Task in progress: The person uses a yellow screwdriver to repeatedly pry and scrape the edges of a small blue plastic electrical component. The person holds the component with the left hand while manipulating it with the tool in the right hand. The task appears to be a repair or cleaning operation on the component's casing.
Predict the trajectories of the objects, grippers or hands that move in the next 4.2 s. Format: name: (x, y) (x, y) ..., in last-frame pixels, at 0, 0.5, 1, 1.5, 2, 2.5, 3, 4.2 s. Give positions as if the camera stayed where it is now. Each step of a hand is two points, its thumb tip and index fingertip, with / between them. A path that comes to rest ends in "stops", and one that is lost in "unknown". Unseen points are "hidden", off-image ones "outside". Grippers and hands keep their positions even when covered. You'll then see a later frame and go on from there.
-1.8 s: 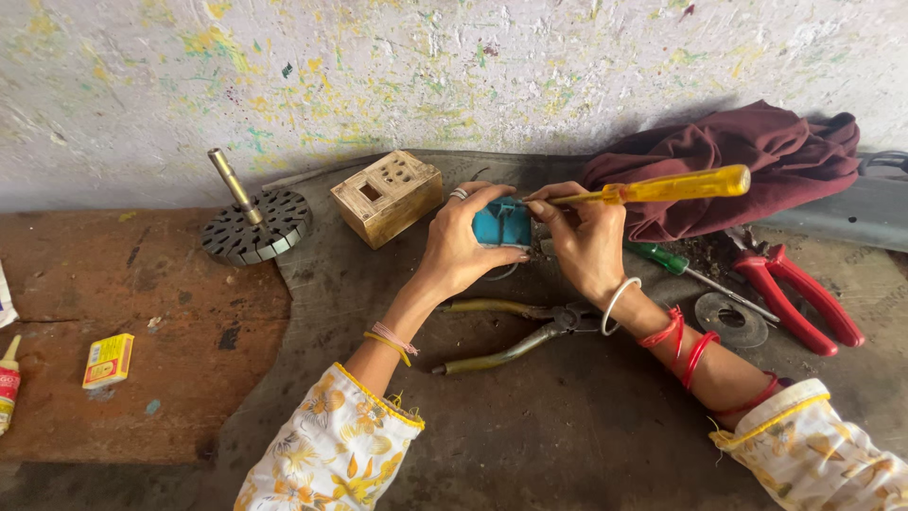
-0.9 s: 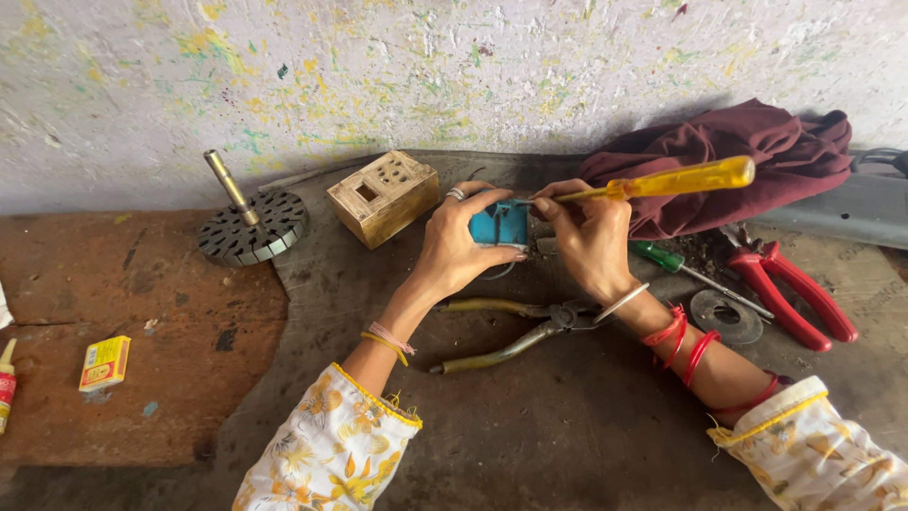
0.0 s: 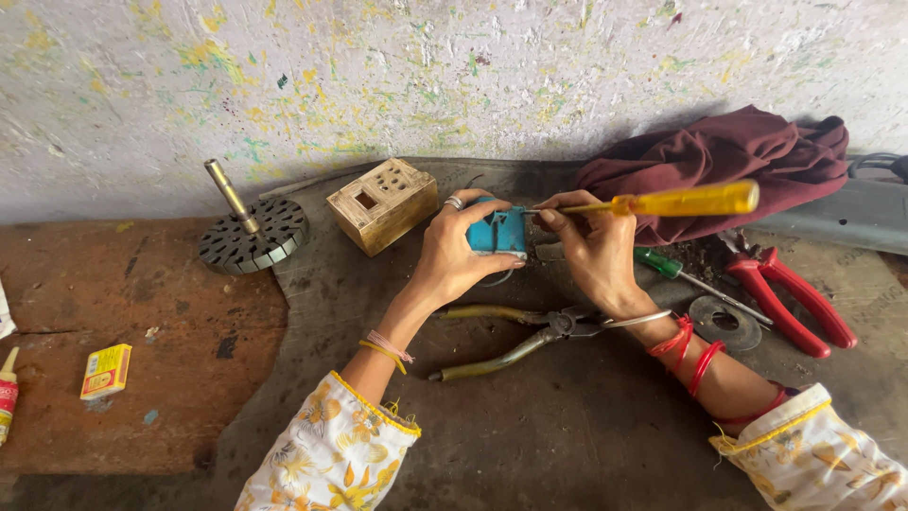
yellow-handled screwdriver: (650, 204) (647, 205) (641, 179) (655, 188) (654, 193) (649, 216) (642, 228) (634, 242)
small blue plastic electrical component: (498, 233) (497, 233) (501, 232) (485, 209) (500, 227) (491, 231) (496, 229) (500, 229)
left hand: (519, 264)/(506, 208) (518, 264)/(505, 208) (515, 267)/(508, 205) (482, 226)/(504, 193) (484, 242)/(514, 210) (504, 264)/(497, 205) (519, 264)/(502, 210) (526, 263)/(512, 207)
right hand: (549, 211)/(549, 207) (548, 210)/(547, 204) (544, 220)/(544, 218) (556, 213)/(557, 208) (554, 212)/(557, 208) (541, 226)/(544, 222) (533, 240)/(528, 238) (537, 230)/(533, 222)

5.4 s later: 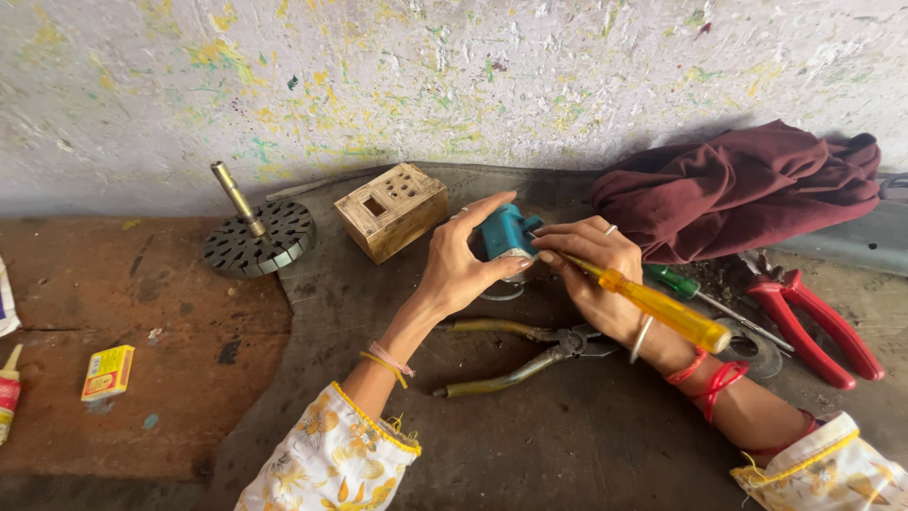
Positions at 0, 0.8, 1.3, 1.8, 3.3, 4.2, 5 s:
yellow-handled screwdriver: (636, 294) (664, 264) (676, 197) (642, 250) (661, 221) (665, 203) (707, 197)
small blue plastic electrical component: (508, 236) (516, 242) (517, 242) (516, 242) (521, 245) stops
left hand: (525, 267)/(510, 195) (525, 267)/(515, 207) (526, 269)/(518, 208) (530, 274)/(517, 210) (529, 275)/(525, 210) stops
right hand: (545, 254)/(541, 240) (552, 242)/(550, 227) (563, 232)/(558, 230) (553, 244)/(547, 233) (567, 239)/(558, 231) (566, 243)/(563, 245) (583, 222)/(580, 217)

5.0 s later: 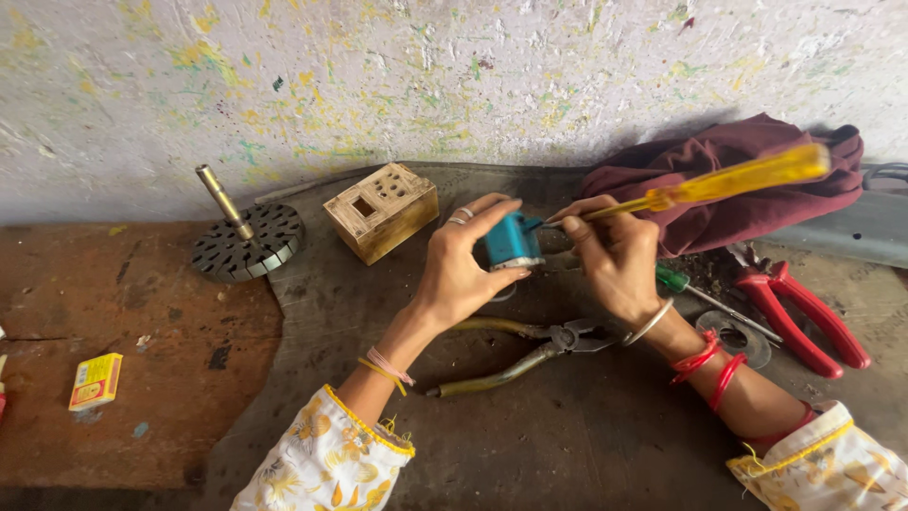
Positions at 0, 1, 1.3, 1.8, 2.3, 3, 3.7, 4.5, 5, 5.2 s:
yellow-handled screwdriver: (688, 192) (685, 231) (684, 268) (670, 252) (673, 218) (675, 223) (640, 178) (661, 249) (624, 311) (614, 317)
small blue plastic electrical component: (511, 241) (506, 235) (515, 240) (515, 241) (516, 244) (517, 244) (522, 256) (511, 247) stops
left hand: (526, 273)/(517, 203) (511, 269)/(507, 196) (523, 270)/(519, 199) (527, 271)/(522, 200) (526, 267)/(526, 206) (526, 271)/(530, 210) (524, 276)/(539, 220) (525, 269)/(516, 194) (522, 265)/(516, 197) (524, 266)/(518, 201)
right hand: (569, 218)/(566, 213) (566, 225)/(565, 217) (571, 225)/(560, 214) (551, 230)/(552, 221) (558, 223)/(563, 215) (563, 224)/(566, 214) (579, 206)/(568, 219) (554, 235)/(549, 227) (542, 254)/(534, 236) (549, 251)/(539, 231)

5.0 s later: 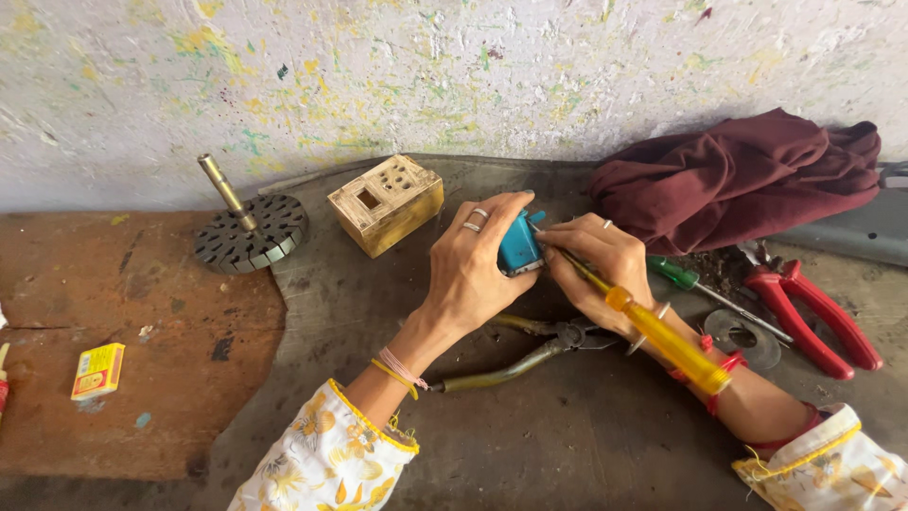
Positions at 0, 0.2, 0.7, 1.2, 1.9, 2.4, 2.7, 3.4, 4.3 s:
yellow-handled screwdriver: (636, 312) (625, 318) (636, 316) (617, 323) (609, 318) (605, 320) (616, 317) (607, 316) (602, 323)
small blue plastic electrical component: (518, 244) (519, 244) (512, 234) (512, 232) (507, 229) stops
left hand: (531, 263)/(527, 193) (533, 264)/(529, 197) (529, 257)/(516, 187) (530, 259)/(517, 188) (529, 255)/(510, 188) (524, 252)/(503, 189) (524, 249)/(501, 187) (524, 252)/(507, 190) (526, 254)/(508, 191)
right hand: (551, 252)/(543, 233) (558, 249)/(549, 229) (565, 246)/(559, 229) (551, 258)/(556, 249) (550, 257)/(551, 243) (545, 263)/(544, 250) (553, 252)/(556, 246) (548, 259)/(547, 247) (548, 266)/(544, 253)

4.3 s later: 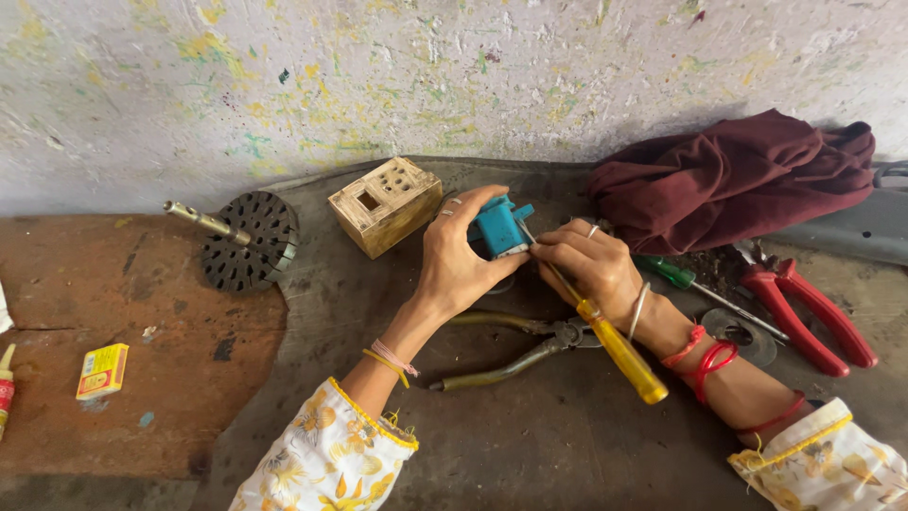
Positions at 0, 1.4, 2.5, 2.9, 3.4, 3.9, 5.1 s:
yellow-handled screwdriver: (597, 321) (658, 256) (678, 226) (681, 216) (670, 243) (657, 283) (635, 257)
left hand: (522, 253)/(504, 191) (533, 255)/(494, 185) (526, 266)/(502, 189) (527, 269)/(508, 188) (517, 267)/(492, 179) (523, 271)/(477, 178) (481, 210)/(453, 190)
right hand: (544, 265)/(539, 252) (561, 221)/(554, 216) (563, 225)/(559, 222) (562, 226)/(553, 228) (562, 229)/(554, 218) (566, 228)/(563, 213) (541, 239)/(539, 227)

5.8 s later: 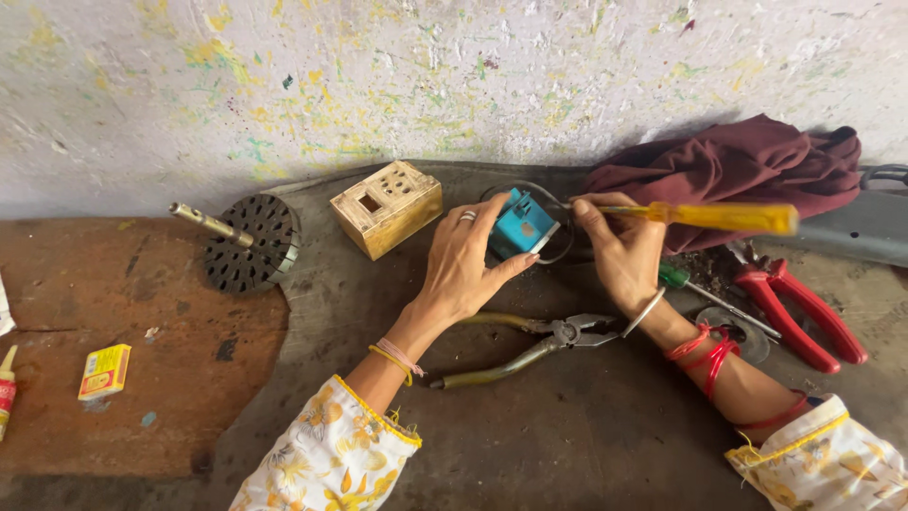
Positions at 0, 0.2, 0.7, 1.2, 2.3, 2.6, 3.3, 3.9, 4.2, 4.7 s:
yellow-handled screwdriver: (681, 214) (706, 239) (662, 237) (652, 265) (649, 269) (647, 257) (665, 257) (644, 262) (640, 276) (643, 260)
small blue plastic electrical component: (524, 224) (516, 227) (517, 226) (519, 225) (516, 226) (518, 225) (508, 239) (516, 241) stops
left hand: (533, 258)/(505, 191) (534, 270)/(497, 193) (528, 265)/(499, 195) (527, 263)/(501, 196) (527, 261)/(505, 195) (533, 264)/(502, 193) (513, 245)/(495, 215) (515, 245)/(507, 222) (512, 239)/(501, 203) (514, 239)/(511, 212)
right hand: (579, 204)/(580, 199) (595, 211)/(589, 210) (556, 232)/(558, 228) (549, 243)/(546, 240) (548, 245)/(544, 239) (552, 229)/(548, 220) (560, 229)/(559, 220) (554, 234)/(554, 222) stops

